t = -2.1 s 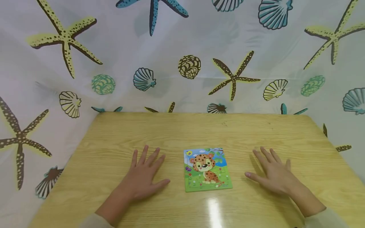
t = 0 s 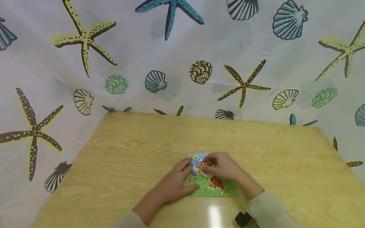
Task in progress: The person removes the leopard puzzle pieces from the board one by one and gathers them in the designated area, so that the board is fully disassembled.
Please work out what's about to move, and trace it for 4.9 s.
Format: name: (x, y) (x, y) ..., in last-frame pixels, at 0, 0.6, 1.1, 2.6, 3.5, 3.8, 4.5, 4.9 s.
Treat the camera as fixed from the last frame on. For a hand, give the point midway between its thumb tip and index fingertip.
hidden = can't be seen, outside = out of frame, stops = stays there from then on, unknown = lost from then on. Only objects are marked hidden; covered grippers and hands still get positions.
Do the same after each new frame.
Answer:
puzzle piece with leopard ear and yellow spot: (198, 163) (198, 162) (199, 163) (224, 160) (238, 158) stops
right hand: (191, 161) (185, 159) (186, 158) (212, 150) (224, 154) (223, 154) (198, 156) (190, 159)

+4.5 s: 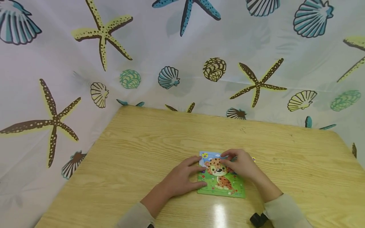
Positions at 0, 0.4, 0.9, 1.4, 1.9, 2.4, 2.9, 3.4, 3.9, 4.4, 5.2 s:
puzzle piece with spotted leopard forehead: (218, 161) (217, 160) (218, 161) (219, 162) (231, 157) (257, 153) (269, 158) (269, 163) stops
right hand: (207, 155) (200, 156) (201, 156) (207, 153) (219, 148) (243, 145) (252, 150) (252, 155) (236, 153) (218, 157) (215, 160)

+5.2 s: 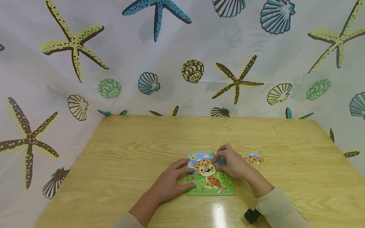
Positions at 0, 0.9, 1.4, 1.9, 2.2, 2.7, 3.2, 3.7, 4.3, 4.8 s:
puzzle piece with sky and green leaves: (220, 161) (226, 162) (238, 159) (256, 158) (267, 157) (274, 157) (274, 158) hidden hidden (273, 159)
right hand: (202, 160) (214, 152) (226, 151) (241, 150) (249, 150) (257, 151) (256, 151) (246, 148) (235, 150) (223, 153)

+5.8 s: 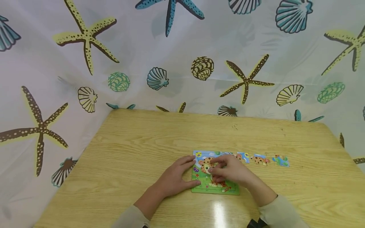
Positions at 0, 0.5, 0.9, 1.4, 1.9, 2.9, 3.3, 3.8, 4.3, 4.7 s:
puzzle piece with leopard cheek and grass: (201, 170) (201, 170) (201, 168) (202, 168) (210, 168) (238, 169) (244, 169) (242, 170) (241, 170) hidden
right hand: (197, 161) (192, 161) (193, 161) (195, 160) (202, 159) (226, 160) (230, 160) (229, 160) (228, 158) (217, 159)

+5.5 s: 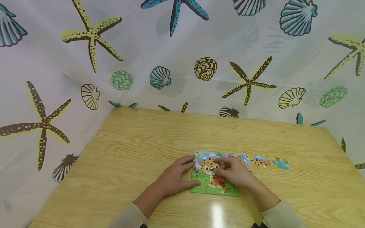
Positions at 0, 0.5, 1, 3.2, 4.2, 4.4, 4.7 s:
puzzle piece with leopard nose: (213, 170) (212, 170) (215, 169) (264, 172) stops
right hand: (201, 160) (201, 160) (206, 159) (247, 162) (244, 160) (238, 159) (229, 159)

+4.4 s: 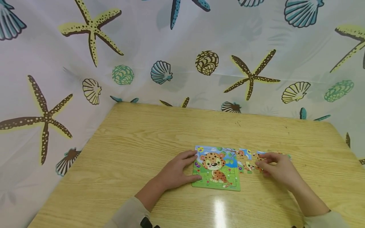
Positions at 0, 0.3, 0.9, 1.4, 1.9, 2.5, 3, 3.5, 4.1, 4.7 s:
green and blue puzzle piece: (229, 168) (229, 168) (229, 168) (229, 168) (230, 167) (231, 166) (246, 166) (263, 165) (279, 166) (287, 170)
right hand: (239, 155) (231, 155) (216, 158) (216, 158) (217, 159) (221, 156) (234, 156) (247, 156) (261, 158) (268, 161)

